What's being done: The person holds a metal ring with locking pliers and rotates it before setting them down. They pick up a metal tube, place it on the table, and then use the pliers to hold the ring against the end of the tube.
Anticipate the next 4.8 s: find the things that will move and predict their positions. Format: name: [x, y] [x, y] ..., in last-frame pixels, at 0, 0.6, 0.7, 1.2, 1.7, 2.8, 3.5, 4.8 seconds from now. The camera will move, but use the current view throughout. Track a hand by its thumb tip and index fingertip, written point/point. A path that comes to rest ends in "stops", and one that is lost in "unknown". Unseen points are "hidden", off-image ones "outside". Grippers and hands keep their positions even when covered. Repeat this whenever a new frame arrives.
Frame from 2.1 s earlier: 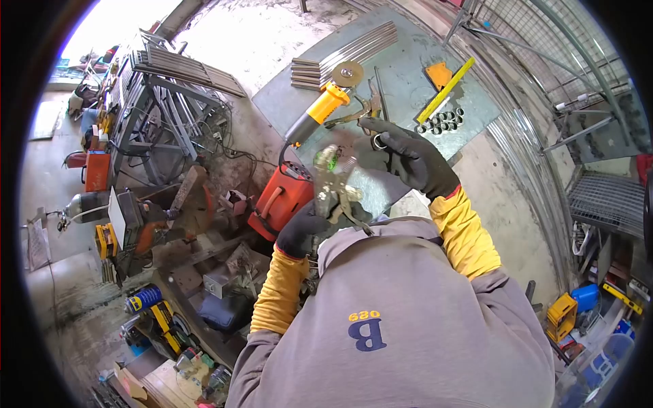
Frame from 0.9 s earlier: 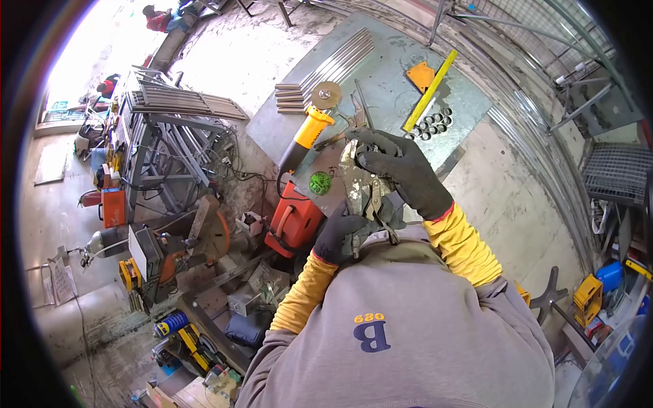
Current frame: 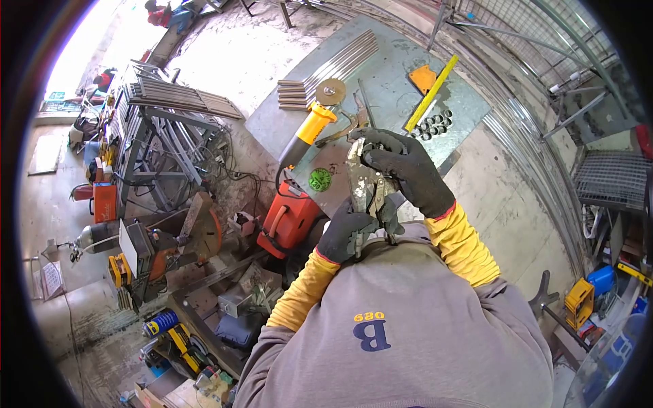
metal ring: [369, 150] [375, 150] [376, 149] [360, 146] [365, 146] [360, 143] [356, 142] [351, 146]
left hand: [373, 215]/[386, 210] [376, 218]/[387, 207] [375, 218]/[388, 204] [368, 229]/[377, 197] [369, 217]/[386, 196] [367, 214]/[382, 194] [365, 220]/[378, 199] [363, 218]/[376, 199]
right hand: [371, 156]/[359, 138] [378, 156]/[363, 138] [379, 155]/[363, 136] [375, 158]/[362, 136] [376, 140]/[364, 143] [369, 139]/[355, 132] [364, 142]/[347, 124] [363, 145]/[342, 134]

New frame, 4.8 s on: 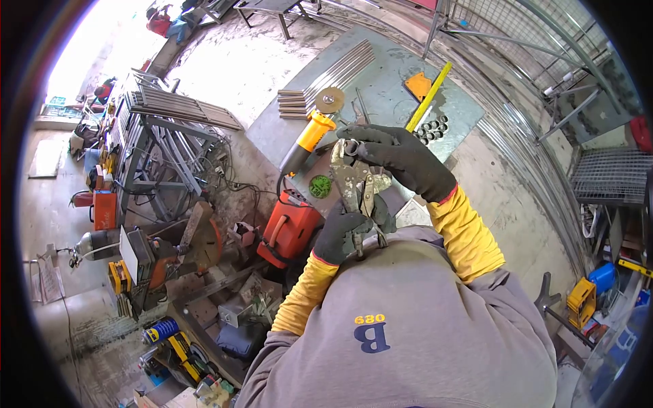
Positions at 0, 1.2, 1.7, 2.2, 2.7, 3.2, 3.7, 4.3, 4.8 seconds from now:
locking pliers: [355, 186] [349, 184] [345, 184] [344, 187] [345, 185] [351, 184] [351, 184] [348, 184] [340, 183]
metal ring: [351, 149] [338, 148] [333, 147] [335, 150] [341, 144] [341, 145] [339, 144] [331, 145] [330, 145]
left hand: [364, 219]/[376, 201] [364, 217]/[373, 200] [369, 209]/[375, 189] [363, 208]/[367, 208] [364, 202]/[372, 204] [369, 204]/[380, 203] [373, 211]/[384, 195] [364, 208]/[370, 194] [355, 204]/[370, 198]
right hand: [363, 147]/[343, 138] [346, 148]/[331, 135] [340, 145]/[329, 131] [341, 149]/[334, 137] [349, 128]/[332, 133] [343, 131]/[335, 138] [340, 135]/[334, 137] [339, 138]/[327, 136] [343, 122]/[327, 132]

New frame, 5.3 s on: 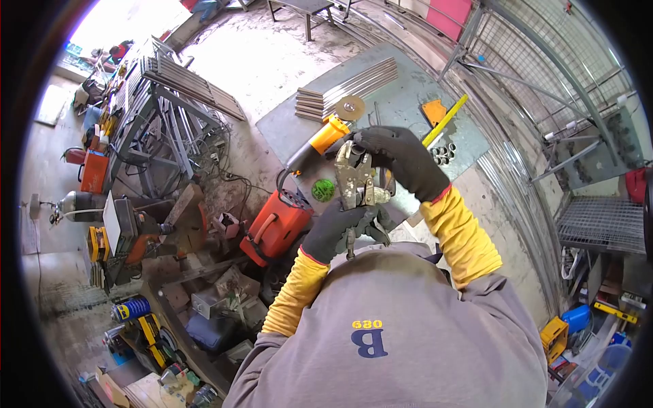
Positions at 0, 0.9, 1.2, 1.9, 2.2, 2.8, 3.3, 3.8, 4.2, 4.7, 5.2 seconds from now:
locking pliers: [356, 188] [352, 189] [353, 189] [358, 191] [357, 187] [364, 178] [366, 178] [357, 185] [355, 186] [361, 194] [365, 194]
metal ring: [357, 149] [355, 150] [357, 150] [358, 149] [360, 151] [369, 145] [369, 143] [355, 144] [365, 144] [375, 155] [380, 154]
left hand: [368, 208]/[380, 201] [365, 207]/[374, 203] [367, 206]/[366, 211] [374, 214]/[380, 207] [374, 215]/[374, 209] [376, 210]/[369, 210] [378, 209]/[372, 206] [365, 219]/[371, 201] [353, 231]/[359, 199] [355, 236]/[370, 208] [366, 235]/[380, 215]
right hand: [366, 148]/[352, 145] [376, 142]/[360, 134] [376, 142]/[362, 136] [364, 150]/[351, 137] [365, 150]/[355, 137] [374, 141]/[366, 127] [375, 139]/[365, 128] [363, 142]/[350, 129] [374, 147]/[349, 125] [379, 158]/[345, 130] [387, 154]/[363, 141]

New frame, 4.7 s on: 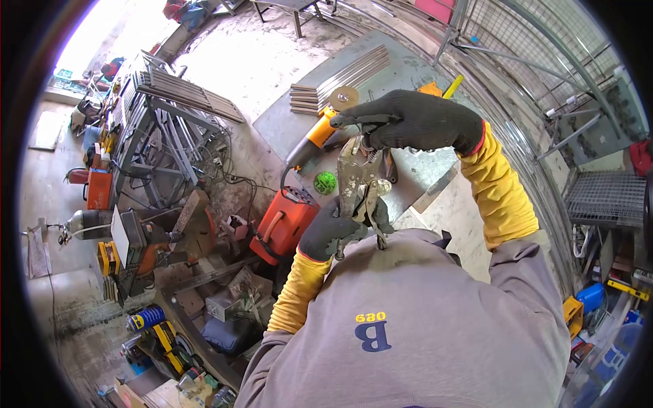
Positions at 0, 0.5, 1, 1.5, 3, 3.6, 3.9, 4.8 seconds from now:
metal ring: [368, 142] [373, 141] [373, 140] [371, 140] [366, 145] [362, 148] [359, 150] [354, 141]
left hand: [356, 226]/[370, 197] [366, 224]/[379, 203] [363, 223]/[379, 206] [368, 217]/[381, 208] [368, 213]/[380, 204] [367, 213]/[380, 197] [366, 212]/[376, 197] [359, 203]/[366, 200]
right hand: [373, 144]/[336, 120] [379, 140]/[355, 129] [381, 137]/[359, 126] [377, 139]/[358, 127] [376, 141]/[357, 132] [373, 145]/[352, 138] [369, 148]/[350, 140] [381, 108]/[348, 126]

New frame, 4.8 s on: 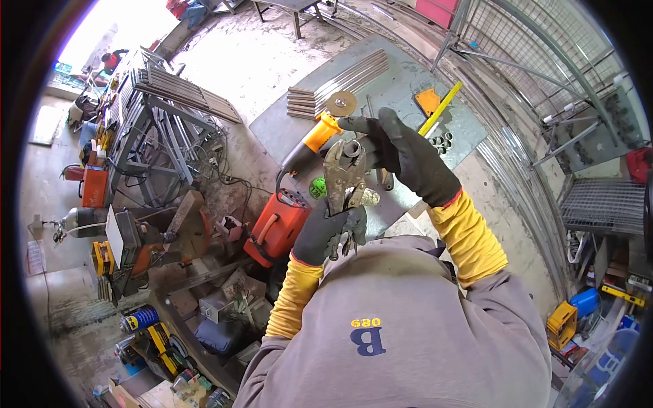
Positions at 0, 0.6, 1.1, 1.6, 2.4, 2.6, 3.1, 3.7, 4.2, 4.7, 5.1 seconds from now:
locking pliers: [344, 189] [357, 173] [381, 162] [379, 162] [389, 159] [366, 171] [361, 173] [359, 174] [356, 174] [351, 181] [353, 180]
metal ring: [351, 149] [363, 135] [396, 118] [393, 116] [408, 113] [370, 127] [370, 131] [366, 135] [360, 134] [347, 141] [352, 138]
left hand: [355, 211]/[362, 208] [364, 197]/[365, 194] [377, 205]/[371, 197] [380, 207]/[372, 200] [372, 216]/[365, 204] [364, 217]/[372, 194] [358, 205]/[364, 190] [364, 208]/[372, 202] [359, 201]/[361, 201] [372, 213]/[377, 199] [371, 217]/[372, 204]
right hand: [380, 117]/[346, 133] [367, 121]/[353, 118] [405, 104]/[389, 101] [403, 99]/[386, 97] [418, 100]/[400, 97] [380, 114]/[363, 115] [390, 112]/[356, 117] [386, 114]/[351, 118] [368, 134]/[354, 123] [355, 143]/[345, 128] [358, 139]/[347, 126]

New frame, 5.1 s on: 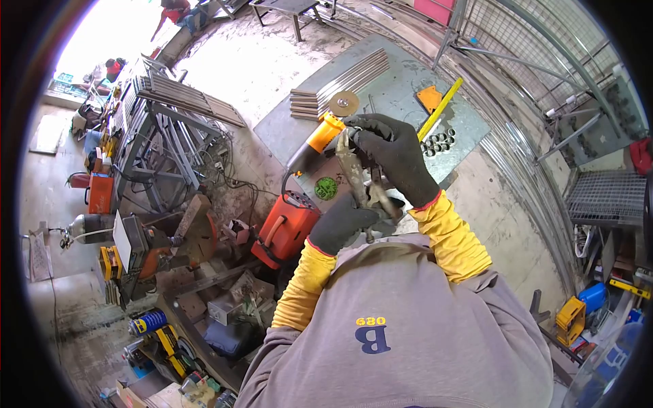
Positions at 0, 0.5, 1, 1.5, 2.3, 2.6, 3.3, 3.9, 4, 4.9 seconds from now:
metal ring: [354, 137] [352, 127] [351, 139] [351, 140] [352, 137] [349, 138] [355, 121] [356, 130] [354, 134] [355, 143]
left hand: [376, 215]/[377, 202] [351, 218]/[358, 187] [346, 221]/[360, 190] [348, 219]/[363, 196] [359, 205]/[367, 203] [356, 197]/[367, 198] [380, 212]/[379, 202] [385, 211]/[385, 203] [374, 201]/[375, 193] [357, 219]/[359, 206]
right hand: [360, 137]/[349, 125] [359, 130]/[340, 109] [359, 145]/[336, 125] [358, 131]/[335, 120] [358, 132]/[337, 118] [359, 122]/[338, 119] [357, 112]/[347, 113] [360, 117]/[348, 118] [358, 121]/[345, 124] [364, 146]/[349, 125]

